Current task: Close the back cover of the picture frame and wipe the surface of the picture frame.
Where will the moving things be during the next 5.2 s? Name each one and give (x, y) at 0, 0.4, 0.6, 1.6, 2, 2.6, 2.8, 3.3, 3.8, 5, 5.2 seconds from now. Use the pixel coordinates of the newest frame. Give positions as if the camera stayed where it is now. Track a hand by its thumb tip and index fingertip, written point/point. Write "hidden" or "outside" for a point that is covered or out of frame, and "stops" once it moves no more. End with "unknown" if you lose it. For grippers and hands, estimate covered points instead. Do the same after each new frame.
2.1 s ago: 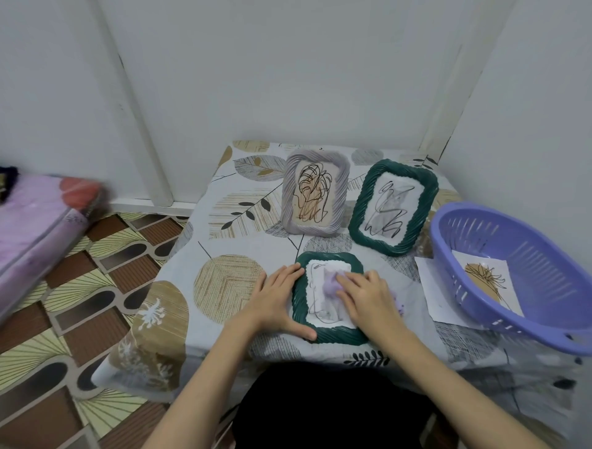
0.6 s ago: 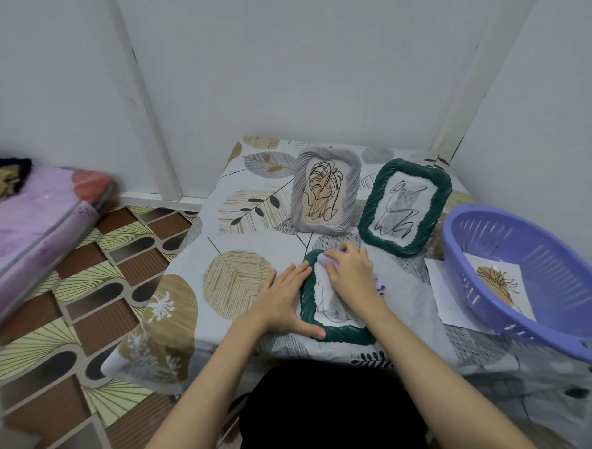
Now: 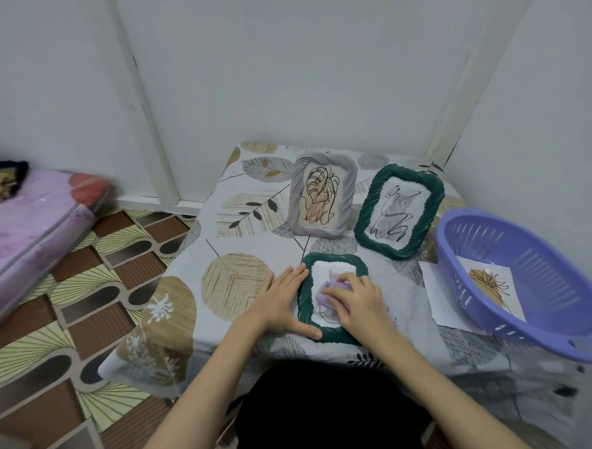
lilac wiping cloth: (333, 293) (336, 301) (324, 300) (321, 296) (324, 302) (328, 292) (326, 313) (347, 299) (359, 314) (351, 297) (380, 320)
right hand: (328, 295)/(326, 297) (337, 304)/(330, 304) (318, 304)/(316, 304) (311, 307)/(309, 305) (316, 313)/(312, 312) (323, 298)/(322, 289) (325, 324)/(322, 320) (345, 302)/(343, 299) (360, 320)/(353, 317) (357, 297)/(343, 281) (380, 317)/(370, 290)

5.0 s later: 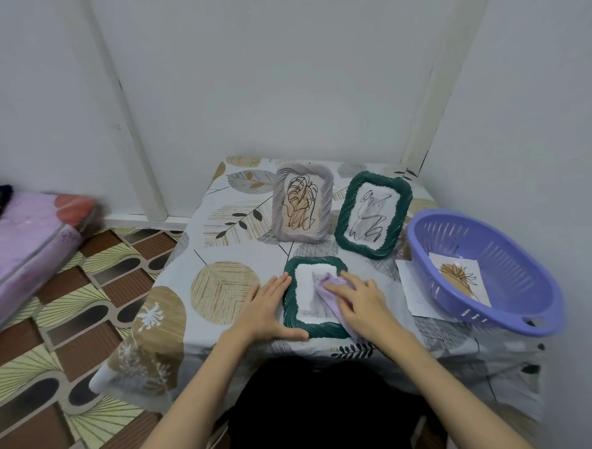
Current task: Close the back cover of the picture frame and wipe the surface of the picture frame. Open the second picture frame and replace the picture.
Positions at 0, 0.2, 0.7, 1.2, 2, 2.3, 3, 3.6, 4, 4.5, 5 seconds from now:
green picture frame with cat photo: (316, 296) (319, 296) (322, 296) (322, 296) (318, 271) (293, 260) (218, 201) (223, 209) stops
lilac wiping cloth: (335, 296) (362, 316) (293, 293) (201, 319) (222, 297) stops
gray picture frame: (302, 202) (302, 202) (302, 202) (302, 202) (302, 202) (302, 202) (302, 202) (302, 202) (302, 202) (302, 204) (311, 217)
left hand: (309, 338)/(291, 274) (310, 326)/(291, 275) (293, 295)/(290, 255) (252, 271)/(248, 252) (290, 270)/(280, 224) (265, 258)/(255, 212) (200, 204)/(182, 170) (208, 213)/(187, 181) (227, 198)/(219, 175) (286, 224)/(279, 206) (299, 244)/(302, 227)
right hand: (338, 294)/(325, 280) (360, 311)/(350, 287) (331, 296)/(329, 268) (345, 296)/(356, 285) (341, 281)/(349, 244) (313, 258)/(316, 222) (237, 200)/(238, 154) (242, 204)/(237, 162) (285, 205)/(278, 183) (311, 217)/(316, 188) (291, 205)/(315, 164)

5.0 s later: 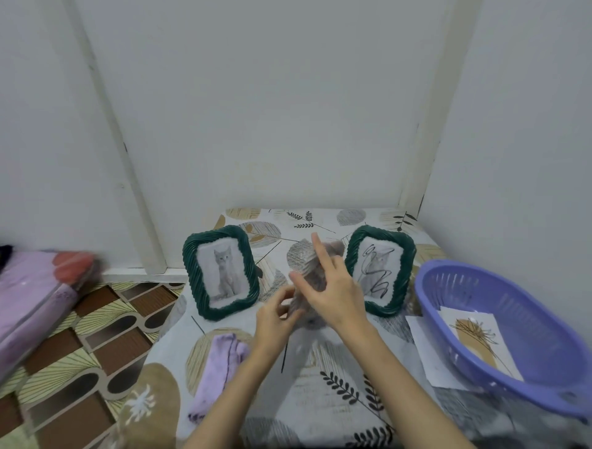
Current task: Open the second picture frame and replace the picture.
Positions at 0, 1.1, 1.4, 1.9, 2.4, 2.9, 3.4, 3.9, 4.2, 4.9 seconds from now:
gray picture frame: (313, 282) (344, 379) (344, 378) (341, 377) (334, 368) (333, 372) (334, 368) stops
brown cardboard frame backing: hidden (345, 381) (345, 380) (341, 379) (334, 369) (331, 369) (335, 368) (336, 369) (336, 370) (339, 356)
left hand: (302, 310)/(304, 292) (318, 321)/(316, 296) (316, 318)/(318, 301) (315, 312)/(316, 307) (311, 310)/(306, 300) (318, 364)/(303, 342) (326, 434)/(319, 396) (322, 423)/(319, 412) (327, 410)/(309, 366) (320, 345)/(310, 329)
right hand: (292, 273)/(314, 230) (373, 325)/(367, 302) (370, 321)/(365, 305) (363, 317)/(358, 306) (362, 352)/(364, 325) (362, 354)/(360, 333) (358, 423)/(357, 381) (355, 425)/(362, 409) (361, 385)/(369, 394) (352, 360)/(352, 370)

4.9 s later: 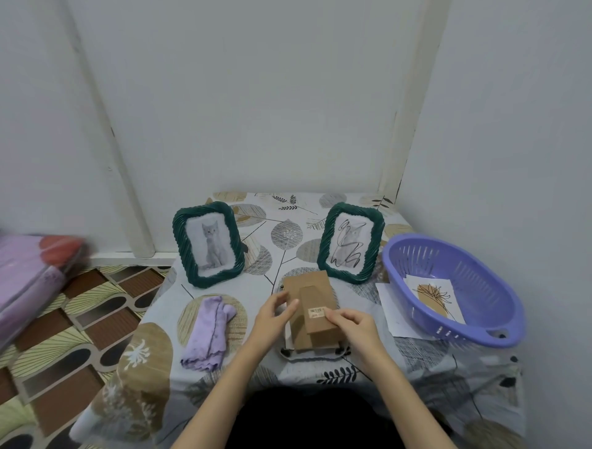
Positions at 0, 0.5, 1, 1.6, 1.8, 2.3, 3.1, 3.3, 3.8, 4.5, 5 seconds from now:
brown cardboard frame backing: (312, 309) (269, 313) (257, 327) (247, 323) stops
plant print on cream paper: hidden (314, 318) (314, 318) (306, 318) (306, 319) (312, 306) (382, 311) (394, 314) (401, 328) stops
flower print on white paper: (434, 299) (434, 299) (434, 299) (434, 299) (434, 299) (434, 299) (434, 299) (434, 299) (434, 299) (432, 299) (428, 280)
purple plastic basket: (452, 289) (452, 289) (452, 289) (452, 289) (452, 289) (452, 289) (462, 282) (467, 280) (452, 287) (446, 289) (451, 290)
left hand: (297, 302)/(289, 291) (249, 310)/(251, 287) (255, 303)/(251, 297) (296, 321)/(283, 305) (299, 331)/(284, 307) (300, 311)/(290, 285) (373, 312)/(365, 288) (394, 317)/(375, 289) (382, 285)/(390, 290) (403, 286)/(388, 263) (408, 263)/(407, 248)
right hand: (323, 312)/(323, 320) (340, 323)/(341, 313) (351, 326)/(349, 327) (313, 327)/(330, 319) (316, 329)/(329, 319) (332, 310)/(334, 305) (440, 301)/(426, 280) (445, 289)/(434, 268) (422, 318)/(406, 298) (449, 320)/(460, 312) (450, 279)/(443, 285)

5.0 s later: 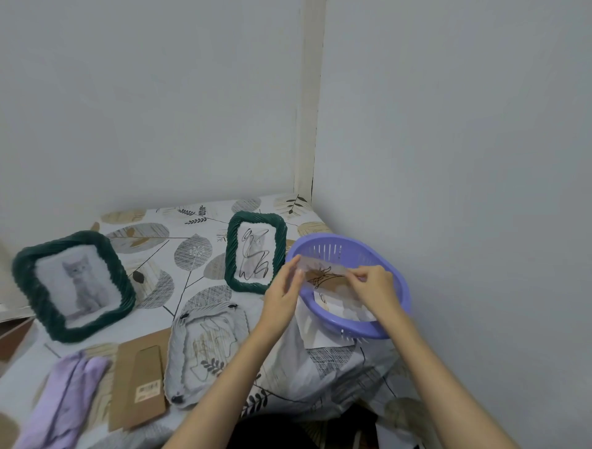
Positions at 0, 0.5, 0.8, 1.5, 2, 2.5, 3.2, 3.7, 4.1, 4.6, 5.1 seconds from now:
flower print on white paper: (328, 280) (293, 285) (222, 303) (203, 349) (202, 351) (202, 354) (200, 354) (199, 352) (197, 353) stops
left hand: (303, 270)/(302, 253) (275, 284)/(277, 262) (205, 304)/(205, 281) (198, 366)/(184, 328) (196, 370)/(190, 335) (198, 378)/(192, 343) (194, 376)/(194, 326) (192, 380)/(195, 326) (192, 382)/(196, 326) (179, 389)/(187, 333) (189, 373)/(187, 332)
right hand: (347, 275)/(343, 282) (297, 282)/(283, 277) (247, 319)/(242, 295) (244, 347)/(231, 345) (241, 360)/(227, 349) (237, 362)/(228, 362) (220, 348)/(225, 321) (217, 351)/(224, 325) (216, 353)/(223, 322) (215, 362)/(221, 329) (214, 366)/(224, 329)

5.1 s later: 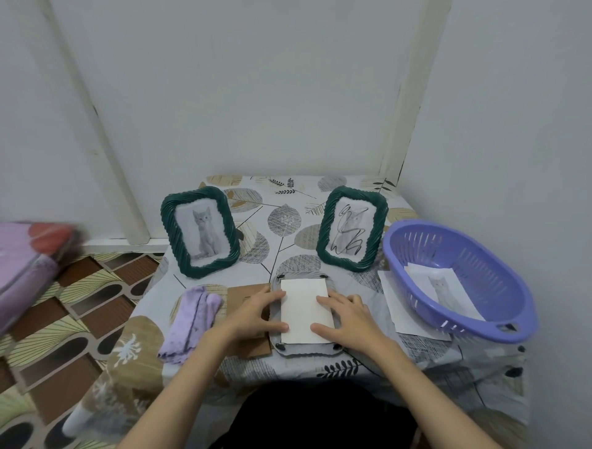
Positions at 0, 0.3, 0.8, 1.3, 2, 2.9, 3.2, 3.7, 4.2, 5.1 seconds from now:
brown cardboard frame backing: (243, 312) (243, 312) (243, 312) (247, 322) (257, 313) (262, 284) (319, 283) (327, 307) (327, 313) (325, 316)
left hand: (288, 326)/(285, 290) (287, 324)/(283, 292) (214, 317)/(205, 301) (261, 318)/(238, 318) (262, 319)/(236, 294) (262, 290)/(237, 269) (292, 294)/(285, 265) (305, 328)/(300, 295) (307, 329)/(301, 299) (319, 336)/(306, 290)
right hand: (311, 325)/(317, 295) (310, 325)/(316, 297) (258, 326)/(275, 302) (352, 318)/(354, 334) (365, 312)/(362, 321) (283, 288)/(280, 269) (340, 272)/(338, 259) (328, 307)/(344, 277) (331, 316)/(339, 291) (329, 315)/(338, 288)

